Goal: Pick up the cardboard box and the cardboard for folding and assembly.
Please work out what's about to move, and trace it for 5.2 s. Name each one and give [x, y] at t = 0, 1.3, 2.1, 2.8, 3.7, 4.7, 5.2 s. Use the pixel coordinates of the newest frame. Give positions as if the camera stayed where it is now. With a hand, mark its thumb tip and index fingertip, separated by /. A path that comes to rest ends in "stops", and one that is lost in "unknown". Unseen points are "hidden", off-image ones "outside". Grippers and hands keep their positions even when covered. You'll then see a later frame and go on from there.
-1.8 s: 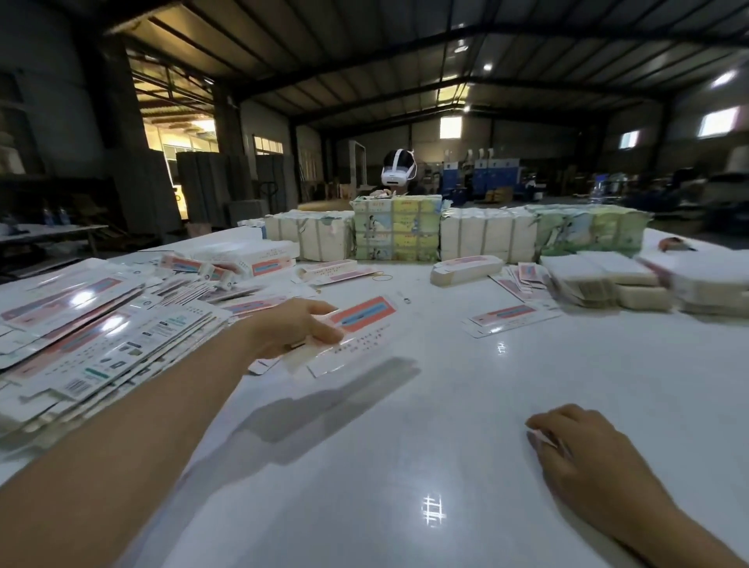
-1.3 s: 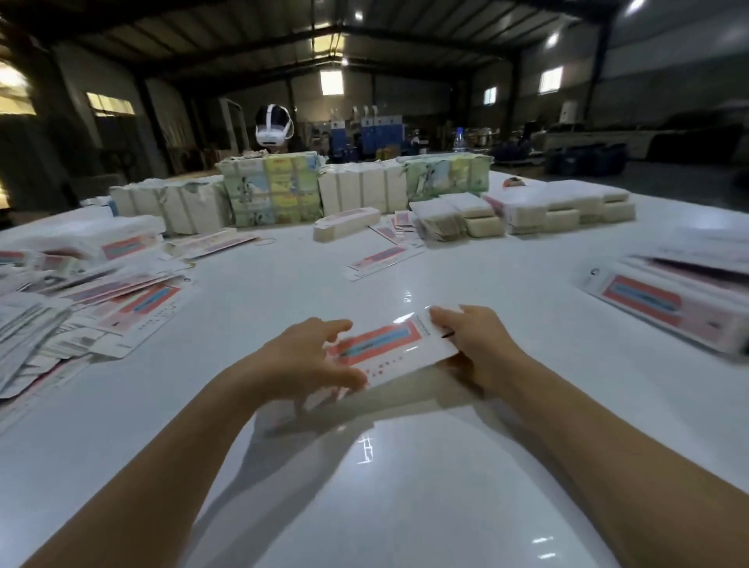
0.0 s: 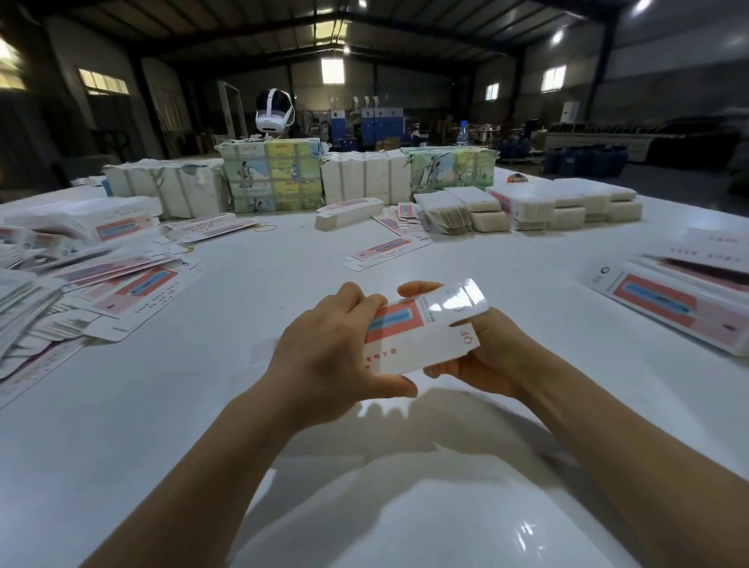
white and pink toothbrush carton: [380, 334] [343, 352] [324, 356] [330, 360] [335, 357] [311, 367] [325, 355]
left hand: [418, 381]/[396, 287] [413, 374]/[390, 286] [394, 342]/[357, 282] [404, 345]/[368, 289] [410, 335]/[375, 281] [415, 338]/[382, 309] [420, 348]/[379, 290]
right hand: [428, 315]/[405, 295] [416, 308]/[413, 322] [417, 312]/[404, 296] [419, 326]/[417, 270] [424, 323]/[417, 314] [400, 335]/[387, 328] [420, 328]/[402, 314]

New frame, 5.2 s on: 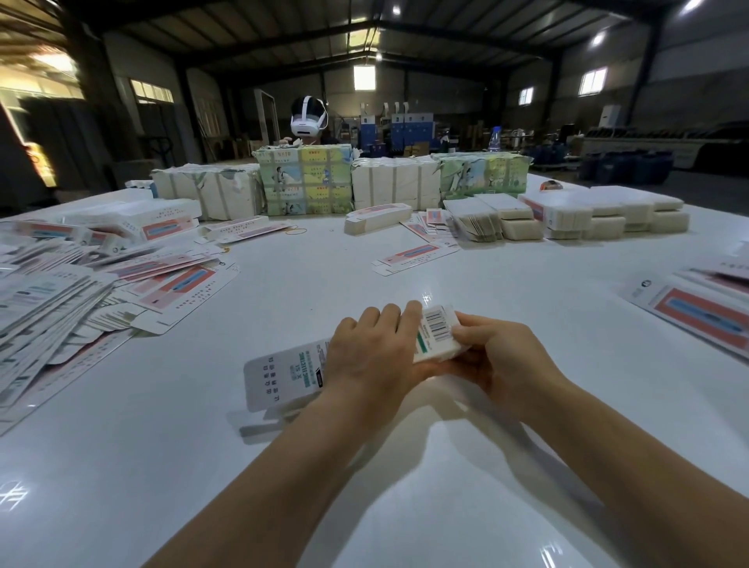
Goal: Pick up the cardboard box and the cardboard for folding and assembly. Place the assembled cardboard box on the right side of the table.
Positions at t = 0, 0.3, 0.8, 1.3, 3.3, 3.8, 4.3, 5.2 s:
white and pink toothbrush carton: [353, 357] [352, 351] [349, 350] [351, 362] [441, 229] [707, 243] outside hidden
left hand: [449, 355]/[408, 296] [432, 370]/[408, 304] [425, 369]/[403, 301] [446, 345]/[405, 283] [418, 394]/[418, 387] unknown
right hand: [448, 335]/[432, 321] [455, 339]/[439, 323] [455, 323]/[433, 312] [451, 311]/[436, 313] [493, 274]/[493, 244] unknown

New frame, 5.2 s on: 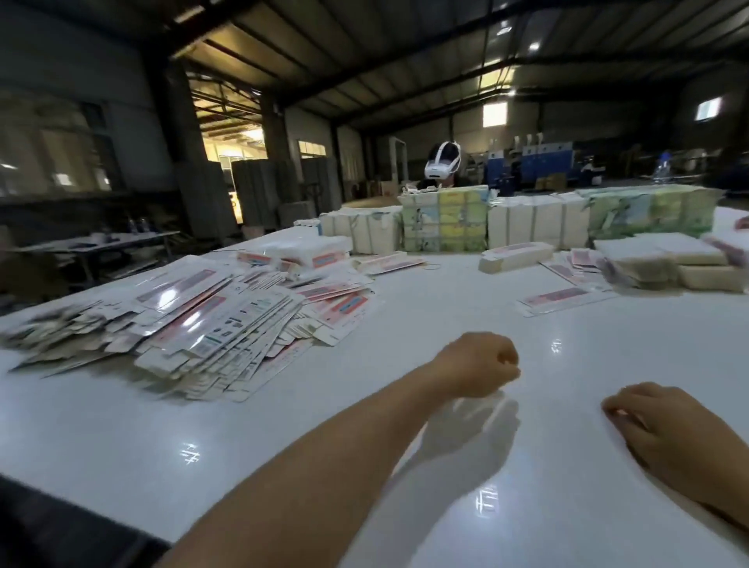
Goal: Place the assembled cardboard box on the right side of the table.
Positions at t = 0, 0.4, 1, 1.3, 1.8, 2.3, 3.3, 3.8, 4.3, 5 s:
white and pink toothbrush carton: [234, 324] [234, 324] [423, 315] [515, 310] [591, 380] [538, 375] [532, 392] [530, 402] [513, 395] [520, 404]

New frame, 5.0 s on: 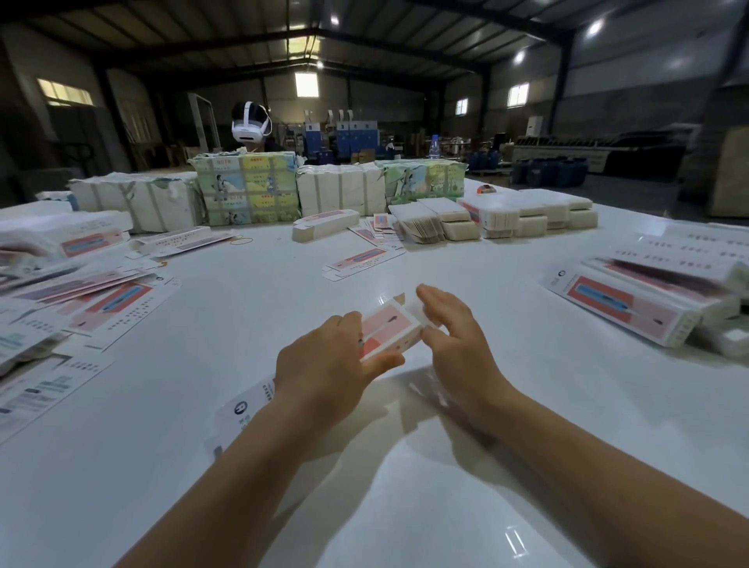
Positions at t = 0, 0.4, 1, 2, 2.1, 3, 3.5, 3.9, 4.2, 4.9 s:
left hand: [399, 352]/[362, 327] [401, 349]/[361, 335] [395, 344]/[357, 327] [405, 350]/[367, 324] [402, 350]/[364, 325] [401, 361]/[371, 304] [408, 353]/[366, 312] [407, 345]/[365, 304] [405, 345]/[363, 310] [395, 367]/[364, 330]
right hand: [425, 317]/[414, 280] [421, 327]/[411, 278] [404, 316]/[440, 293] [409, 321]/[397, 321] [408, 324]/[395, 333] [421, 335]/[405, 333] [415, 326]/[414, 332] [415, 315]/[404, 318] [412, 319]/[392, 333] [389, 375]/[378, 305]

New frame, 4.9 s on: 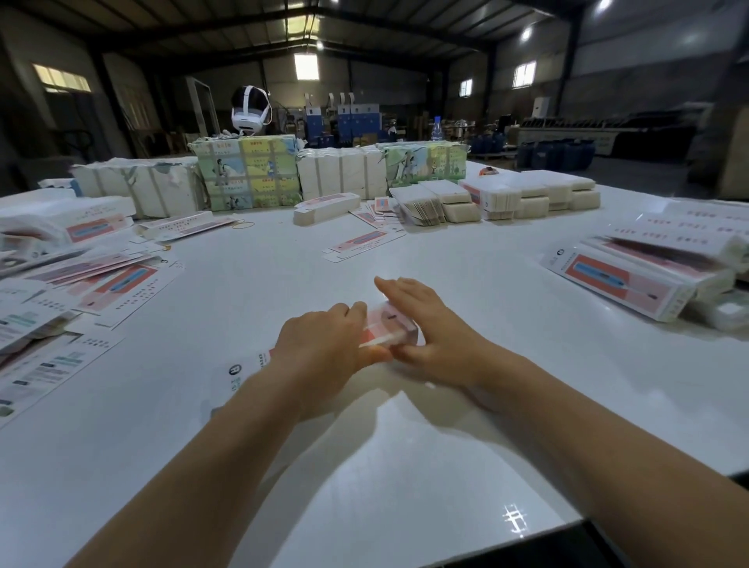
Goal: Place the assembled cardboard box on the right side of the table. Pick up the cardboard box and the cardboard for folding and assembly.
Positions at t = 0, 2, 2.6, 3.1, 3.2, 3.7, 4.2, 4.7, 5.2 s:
white and pink toothbrush carton: [322, 351] outside hidden hidden hidden hidden hidden hidden hidden
white and pink toothbrush carton: hidden hidden outside outside outside [157, 335] [339, 323] [342, 316] [324, 319]
left hand: [393, 340]/[363, 306] [394, 361]/[391, 353] [397, 351]/[396, 358] unknown
right hand: [387, 348]/[376, 281] outside [396, 339]/[386, 351] unknown

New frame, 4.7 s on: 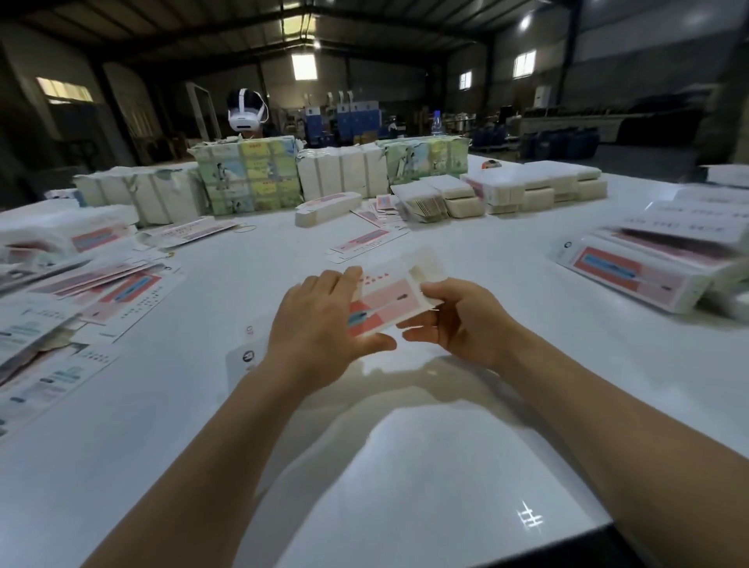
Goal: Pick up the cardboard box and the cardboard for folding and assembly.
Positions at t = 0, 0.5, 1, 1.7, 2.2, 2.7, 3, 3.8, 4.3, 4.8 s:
white and pink toothbrush carton: [345, 319] [327, 322] [317, 324] [323, 329] [316, 340] [326, 344] [319, 344] [316, 335] stops
left hand: [394, 336]/[357, 261] [382, 331]/[347, 280] [382, 321]/[349, 276] [382, 309]/[356, 280] [390, 308]/[351, 290] [403, 318]/[360, 297] [401, 323]/[357, 294] [394, 322]/[352, 272] [389, 337]/[350, 285] [392, 322]/[349, 272]
right hand: [417, 292]/[398, 291] [426, 273]/[411, 295] [397, 291]/[397, 268] [408, 287]/[403, 251] [406, 289]/[399, 250] [407, 291]/[398, 293] [403, 291]/[385, 282] [405, 291]/[387, 289] [416, 303]/[393, 293] [407, 288]/[400, 275]

